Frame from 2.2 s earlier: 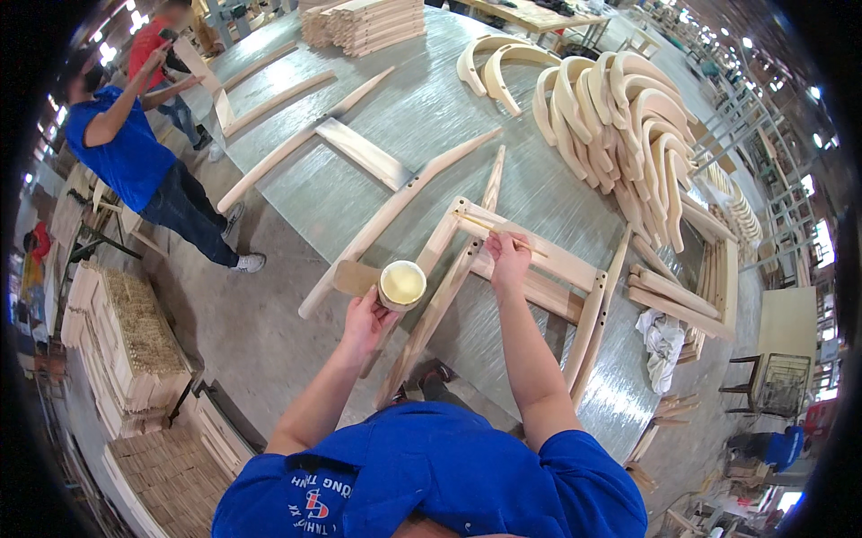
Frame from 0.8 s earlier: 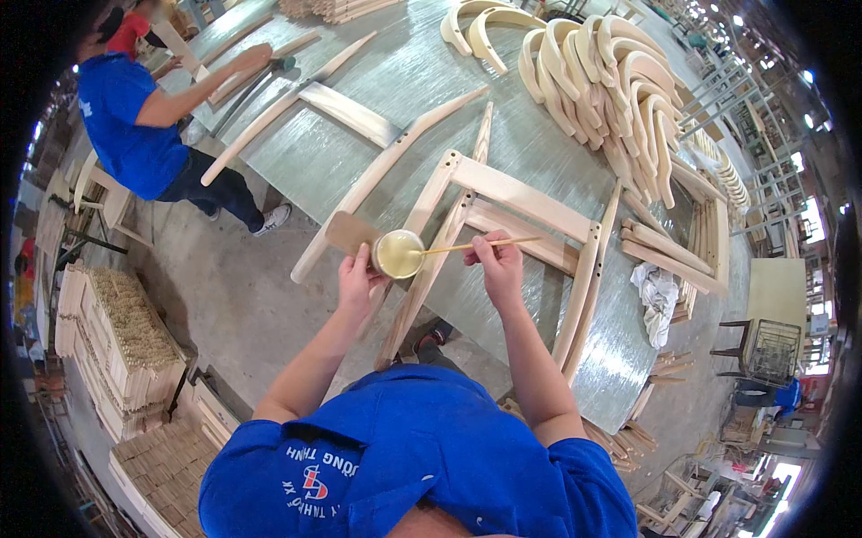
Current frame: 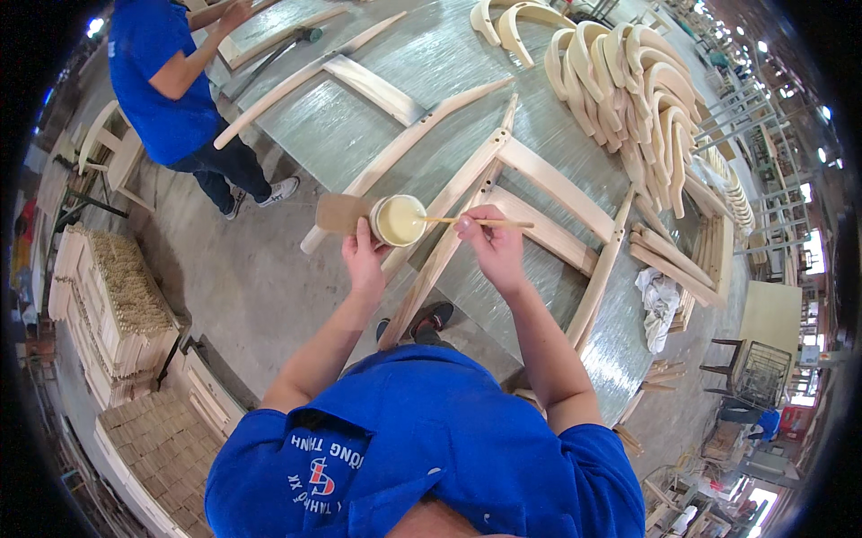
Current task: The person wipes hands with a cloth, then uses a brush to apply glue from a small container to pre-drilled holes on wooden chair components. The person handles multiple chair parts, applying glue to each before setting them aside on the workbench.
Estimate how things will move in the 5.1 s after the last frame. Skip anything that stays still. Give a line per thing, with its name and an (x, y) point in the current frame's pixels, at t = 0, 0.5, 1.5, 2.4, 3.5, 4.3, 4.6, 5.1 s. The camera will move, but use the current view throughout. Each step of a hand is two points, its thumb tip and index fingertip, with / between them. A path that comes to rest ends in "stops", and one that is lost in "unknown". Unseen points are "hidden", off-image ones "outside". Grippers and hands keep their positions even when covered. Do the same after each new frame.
glue cup with cardboard tab: (397, 221) (426, 217) (430, 220) (404, 242) (406, 246) (419, 234) (479, 248) (566, 270)
thin wooden glue brush: (478, 222) (498, 208) (539, 185) (531, 175) (520, 164) (526, 184) (553, 253) (615, 304)
left hand: (359, 220)/(368, 217) (391, 212)/(399, 214) (399, 213)/(406, 218) (374, 235)/(383, 241) (376, 237)/(384, 244) (382, 226)/(392, 229) (447, 229)/(456, 230) (546, 252)/(547, 257)
right hand: (459, 223)/(460, 222) (491, 199)/(488, 206) (536, 177)/(538, 185) (526, 168)/(530, 177) (504, 165)/(511, 172) (520, 185)/(522, 188) (547, 247)/(545, 253) (624, 303)/(621, 305)

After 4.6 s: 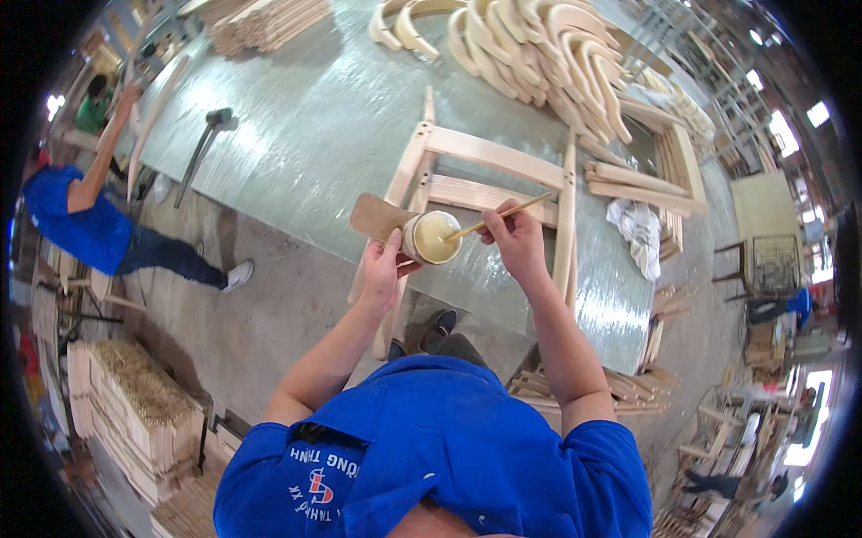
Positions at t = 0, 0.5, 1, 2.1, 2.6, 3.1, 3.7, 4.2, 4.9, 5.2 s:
glue cup with cardboard tab: (432, 238) (527, 231) (552, 266) (511, 287) (495, 285) (497, 290) (496, 285) (493, 285) (495, 281) (507, 261)
thin wooden glue brush: (498, 217) (587, 245) (626, 218) (588, 198) (600, 204) (600, 231) (600, 233) (598, 235) (579, 201) (591, 201)
left hand: (397, 230)/(406, 228) (500, 220)/(504, 225) (540, 246)/(542, 249) (507, 256)/(509, 260) (485, 259)/(489, 262) (487, 263)/(490, 266) (485, 261)/(491, 264) (483, 263)/(489, 265) (482, 260)/(490, 263) (493, 241)/(507, 247)
right hand: (490, 213)/(492, 220) (596, 242)/(594, 245) (629, 209)/(627, 218) (583, 198)/(587, 199) (606, 196)/(606, 202) (605, 223)/(602, 229) (605, 226)/(604, 231) (603, 227)/(603, 232) (576, 202)/(581, 204) (588, 200)/(592, 202)

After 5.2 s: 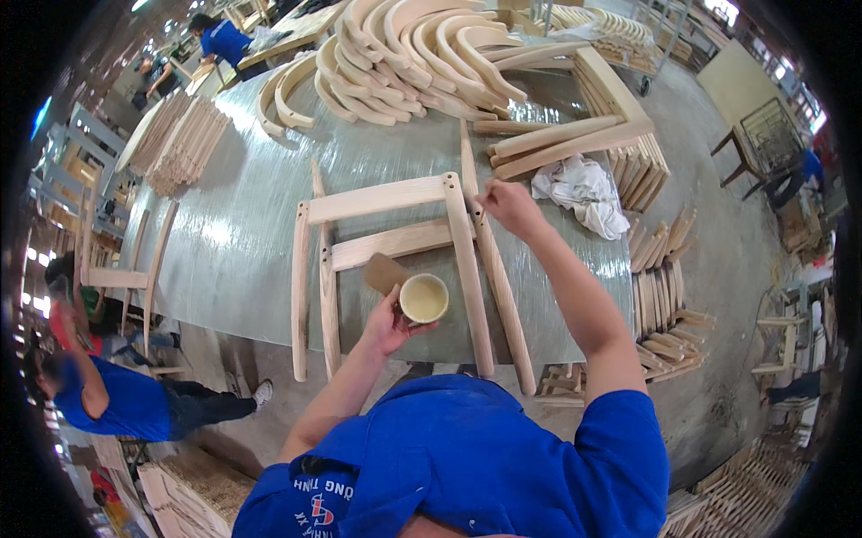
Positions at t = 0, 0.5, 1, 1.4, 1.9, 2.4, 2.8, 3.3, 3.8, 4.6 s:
glue cup with cardboard tab: (423, 299) (419, 241) (441, 206) (422, 227) (405, 264) (406, 269) (407, 272) (407, 275) (407, 279) (408, 288)
thin wooden glue brush: (485, 196) (457, 218) (493, 201) (476, 154) (452, 153) (451, 145) (448, 146) (445, 155) (469, 153) (497, 191)
left hand: (398, 286)/(421, 284) (394, 238)/(399, 231) (418, 208)/(422, 206) (404, 228)/(409, 225) (387, 263)/(395, 259) (387, 269)/(396, 265) (387, 270)/(396, 266) (388, 273)/(396, 268) (387, 275)/(395, 272) (387, 283)/(394, 279)
right hand: (478, 199)/(489, 196) (469, 200)/(474, 210) (504, 192)/(506, 200) (485, 148)/(493, 153) (455, 157)/(466, 157) (454, 149)/(464, 149) (449, 152)/(459, 151) (446, 165)/(456, 161) (469, 148)/(478, 152) (506, 186)/(507, 187)

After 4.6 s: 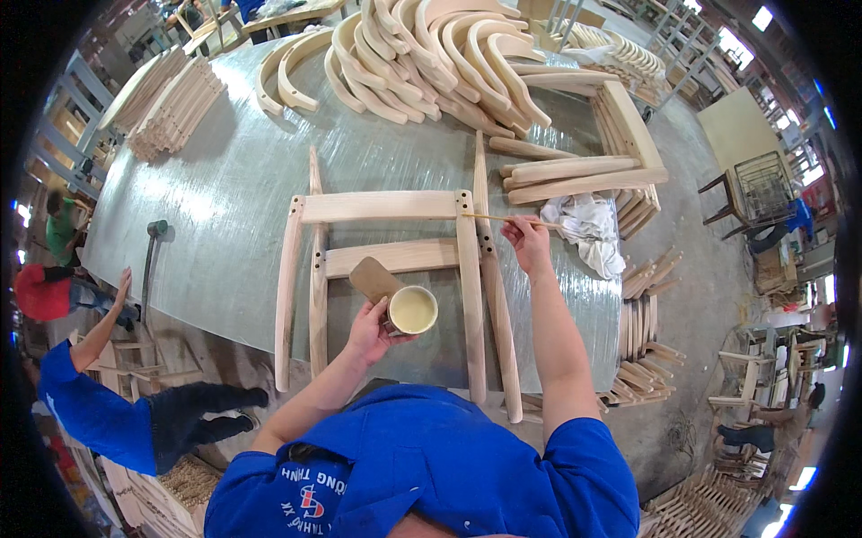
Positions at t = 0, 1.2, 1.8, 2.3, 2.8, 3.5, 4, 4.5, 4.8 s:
glue cup with cardboard tab: (411, 311) (593, 290) stops
thin wooden glue brush: (512, 219) (607, 326) (595, 328) stops
stacked pair of wooden chair leg frames: (380, 206) (380, 206) (380, 206) (321, 226) (201, 204) (198, 211) stops
curved wooden backrest: hidden hidden hidden hidden hidden outside outside (384, 13) (393, 2)
left hand: (384, 300)/(391, 294) (583, 263)/(583, 266) (332, 316)/(315, 306) (280, 370)/(265, 363) (168, 302)/(165, 301) (370, 317)/(364, 316) (315, 261)/(313, 261) (310, 244)/(314, 244) (318, 223)/(319, 221)
right hand: (518, 213)/(519, 213) (613, 346)/(611, 337) (505, 326)/(510, 314) (422, 345)/(437, 333) (250, 312)/(261, 295) (417, 219)/(421, 214) (369, 31)/(373, 19) (364, 19)/(385, 10) outside

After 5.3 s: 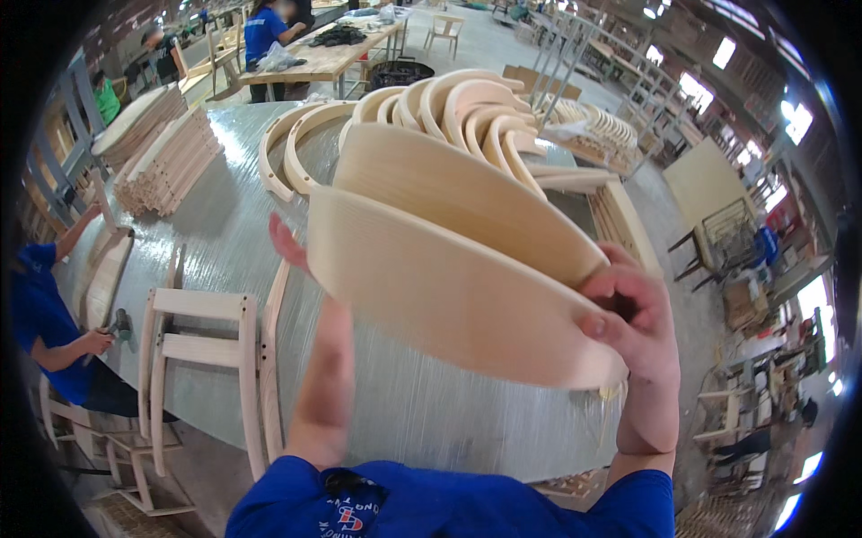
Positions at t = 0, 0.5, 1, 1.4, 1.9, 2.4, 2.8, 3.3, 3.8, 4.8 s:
glue cup with cardboard tab: (606, 382) (606, 382) (606, 382) (606, 382) (606, 382) (606, 381) (602, 396) (443, 453) (354, 467) (333, 495)
thin wooden glue brush: (603, 414) (603, 414) (603, 414) (603, 414) (603, 414) (642, 417) (645, 396) (527, 423) (418, 435) (369, 383)
curved wooden backrest: (451, 299) (495, 391) (485, 379) (494, 389) (468, 418) stops
curved wooden backrest: (458, 188) (490, 357) (486, 325) (485, 346) (463, 346) stops
left hand: (360, 217)/(299, 214) (466, 374)/(458, 356) (472, 335)/(466, 319) (450, 339)/(442, 323) (541, 351)/(537, 346) (592, 357)/(582, 359) (574, 369)/(573, 368) (400, 425)/(408, 417) (325, 439)/(336, 430) (309, 491)/(315, 482)
right hand: (583, 325)/(586, 302) (578, 426)/(557, 431) (586, 447)/(578, 448) (530, 458)/(551, 425) (598, 418)/(583, 415) (651, 414)/(642, 412) (641, 387)/(637, 388) (531, 406)/(528, 408) (424, 410)/(423, 421) (362, 381)/(368, 373)

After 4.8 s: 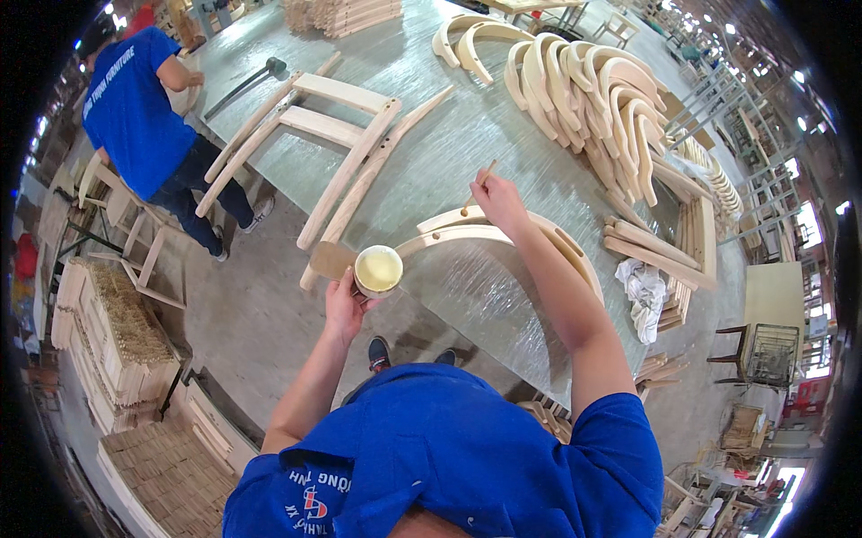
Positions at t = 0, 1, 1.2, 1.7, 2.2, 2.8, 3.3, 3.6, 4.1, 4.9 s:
glue cup with cardboard tab: (377, 270) (420, 237) (408, 236) (398, 235) (361, 255) (356, 258) (414, 256) (494, 285) (577, 338) (586, 354)
thin wooden glue brush: (482, 182) (499, 216) (490, 222) (484, 218) (459, 217) (454, 211) (487, 237) (569, 288) (605, 345) (620, 358)
left hand: (349, 267)/(358, 267) (388, 229)/(396, 228) (377, 231)/(386, 231) (373, 228)/(382, 230) (335, 254)/(345, 252) (333, 254)/(342, 253) (385, 241)/(393, 244) (455, 262)/(461, 263) (533, 305)/(536, 304) (547, 320)/(550, 319)
right hand: (474, 183)/(479, 183) (495, 206)/(495, 210) (499, 211)/(497, 213) (496, 205)/(495, 215) (452, 213)/(461, 216) (448, 208)/(458, 213) (475, 229)/(483, 239) (567, 275)/(564, 280) (610, 330)/(601, 337) (625, 352)/(623, 352)

